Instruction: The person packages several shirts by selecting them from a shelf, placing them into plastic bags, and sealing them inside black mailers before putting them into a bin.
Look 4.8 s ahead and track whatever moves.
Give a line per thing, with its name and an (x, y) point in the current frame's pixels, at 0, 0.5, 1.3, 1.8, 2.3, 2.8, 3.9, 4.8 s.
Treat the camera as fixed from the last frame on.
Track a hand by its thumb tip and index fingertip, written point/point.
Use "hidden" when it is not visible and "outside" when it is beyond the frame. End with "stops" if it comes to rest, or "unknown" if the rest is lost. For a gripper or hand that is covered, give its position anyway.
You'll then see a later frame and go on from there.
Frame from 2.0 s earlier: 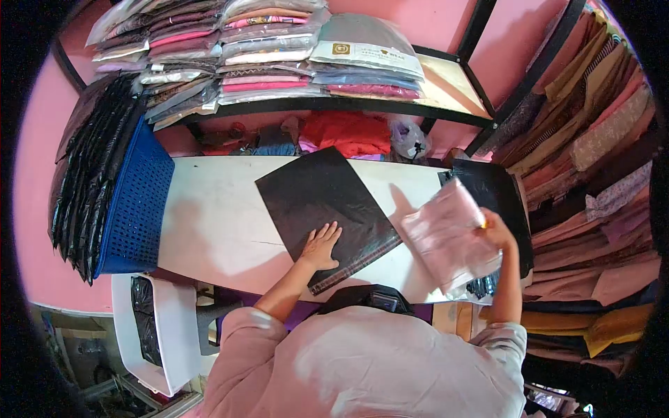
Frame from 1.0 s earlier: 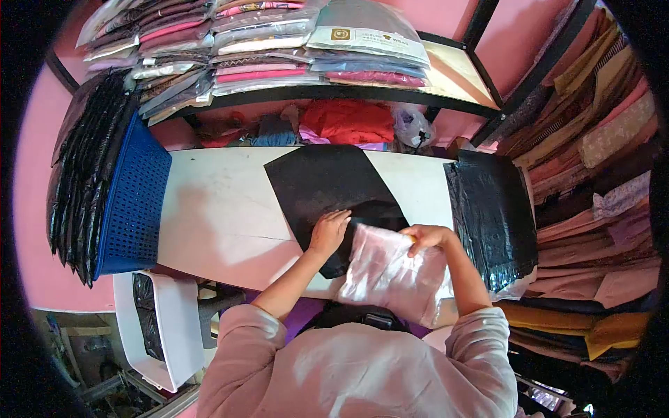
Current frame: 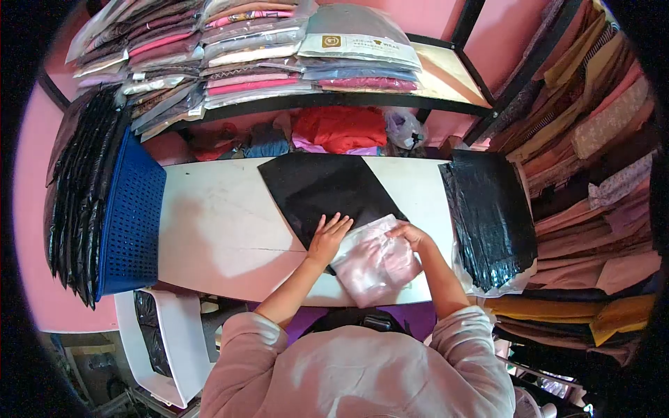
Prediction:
black plastic mailer: (329, 199) (334, 199) (355, 221) (364, 196) (365, 229) stops
pink shirt in clear bag: (374, 261) (357, 257) (323, 291) hidden hidden hidden hidden hidden
left hand: (341, 233)/(352, 221) (309, 248)/(306, 226) (305, 279)/(307, 262) (295, 212)/(296, 186) (319, 283)/(316, 260) (360, 217)/(351, 194) (355, 252)/(359, 230) (316, 274)/(318, 267)
right hand: (386, 236)/(380, 226) (401, 221)/(409, 214) (400, 284)/(400, 283) (435, 219)/(438, 221) (423, 278)/(428, 274) (370, 214)/(382, 189) (374, 248)/(377, 221) (412, 295)/(407, 274)

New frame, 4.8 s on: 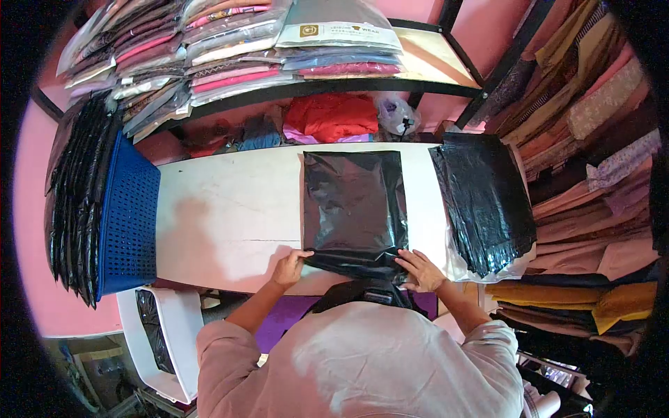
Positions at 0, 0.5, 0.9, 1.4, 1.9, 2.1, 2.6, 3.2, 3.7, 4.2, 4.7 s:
left hand: (306, 263)/(308, 256) (296, 254)/(299, 242) (301, 253)/(301, 240) (308, 266)/(316, 256) (309, 262)/(317, 253) (309, 263)/(318, 253) (307, 269)/(306, 266) (308, 249)/(303, 256) (334, 276)/(335, 245) (305, 258)/(313, 244) (284, 188)/(288, 192)
right hand: (404, 282)/(398, 260) (396, 276)/(393, 252) (406, 260)/(401, 246) (396, 280)/(395, 253) (395, 282)/(397, 257) (395, 271)/(393, 259) (407, 268)/(405, 267) (398, 244)/(404, 243) (370, 273)/(370, 246) (402, 264)/(397, 246) (398, 162)/(406, 155)

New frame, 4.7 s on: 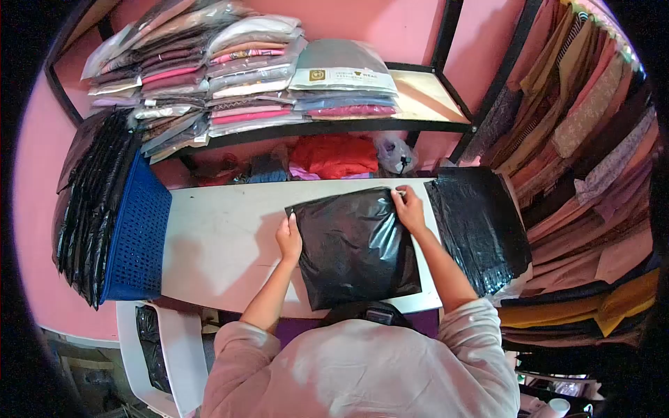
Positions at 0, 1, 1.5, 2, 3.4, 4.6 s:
black plastic mailer: (353, 247) (305, 231) (74, 223) (52, 204) (65, 170) (65, 170)
left hand: (293, 216)/(296, 220) (261, 220)/(262, 218) (42, 228)/(45, 223) (39, 223)/(43, 223) (269, 280)/(269, 268) (323, 283)/(318, 251)
right hand: (395, 193)/(401, 187) (348, 252)/(353, 236) (96, 217)/(101, 180) (62, 185)/(74, 148) (337, 272)/(336, 265) (346, 82)/(342, 79)

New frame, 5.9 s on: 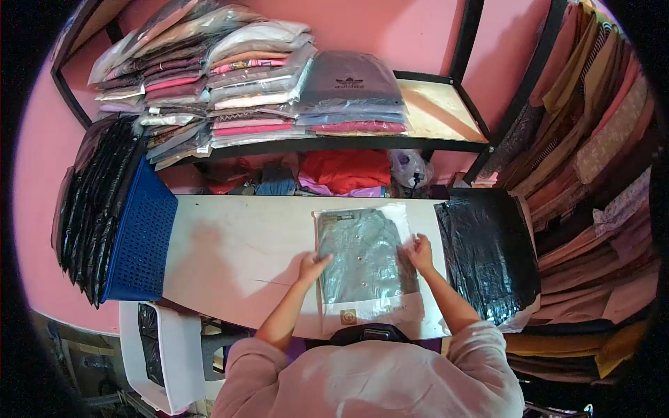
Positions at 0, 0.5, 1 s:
gray-green shirt in white-backed printed bag: (366, 266) (375, 212) (379, 256)
left hand: (331, 256)/(326, 258) (313, 211)/(316, 212) (332, 298)/(350, 294)
right hand: (406, 244)/(414, 236) (434, 208)/(431, 205) (425, 296)/(411, 289)

